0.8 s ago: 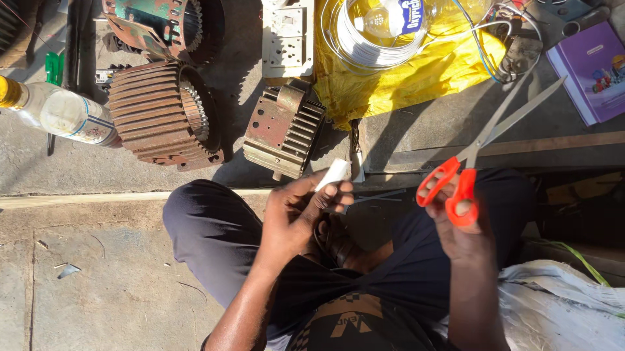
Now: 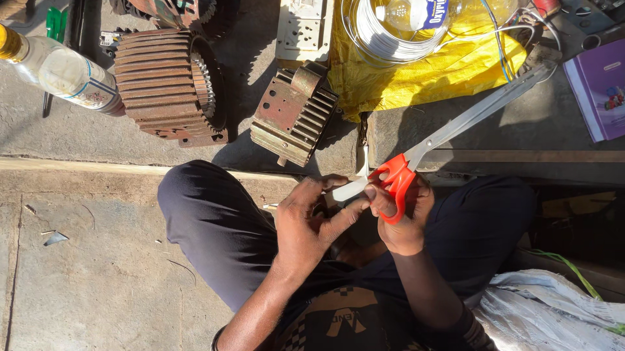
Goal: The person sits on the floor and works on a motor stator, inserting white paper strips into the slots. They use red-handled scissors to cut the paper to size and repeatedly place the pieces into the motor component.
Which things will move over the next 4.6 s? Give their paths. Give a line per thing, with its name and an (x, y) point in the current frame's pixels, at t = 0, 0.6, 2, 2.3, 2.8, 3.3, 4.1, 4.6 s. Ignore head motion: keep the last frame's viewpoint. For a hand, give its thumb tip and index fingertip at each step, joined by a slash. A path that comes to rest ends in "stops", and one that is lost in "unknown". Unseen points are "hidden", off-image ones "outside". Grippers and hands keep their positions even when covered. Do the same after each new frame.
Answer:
red-handled scissors: (426, 148) (425, 148) (385, 196) (383, 170) (395, 165) (402, 184) (345, 216) (350, 212)
white paper strip: (349, 190) (344, 210) (328, 224) (336, 222) (348, 219) (336, 217) (315, 177) (321, 184)
left hand: (357, 207)/(343, 182) (341, 206)/(341, 201) (337, 199)/(333, 201) (333, 218)/(330, 202) (344, 208)/(348, 212) (344, 212)/(342, 190) (324, 181)/(333, 182) (336, 191)/(334, 183)
right hand: (373, 191)/(385, 177) (381, 172)/(393, 164) (337, 227)/(350, 213) (345, 214)/(355, 202) (359, 223)/(366, 208) (359, 221)/(372, 208) (334, 273)/(335, 250) (339, 263)/(347, 249)

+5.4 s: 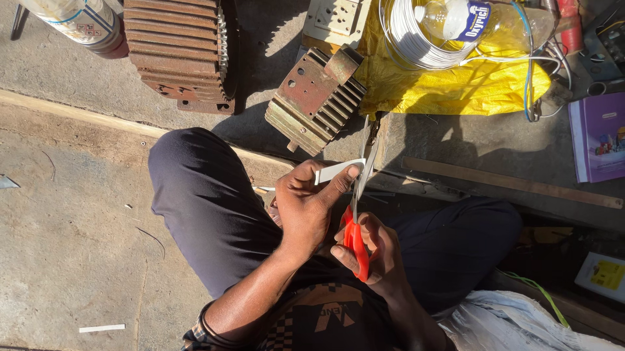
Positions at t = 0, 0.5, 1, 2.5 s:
left hand: (351, 174)/(343, 181) (348, 173)/(343, 174) (350, 174)/(343, 174) (353, 171)/(357, 160)

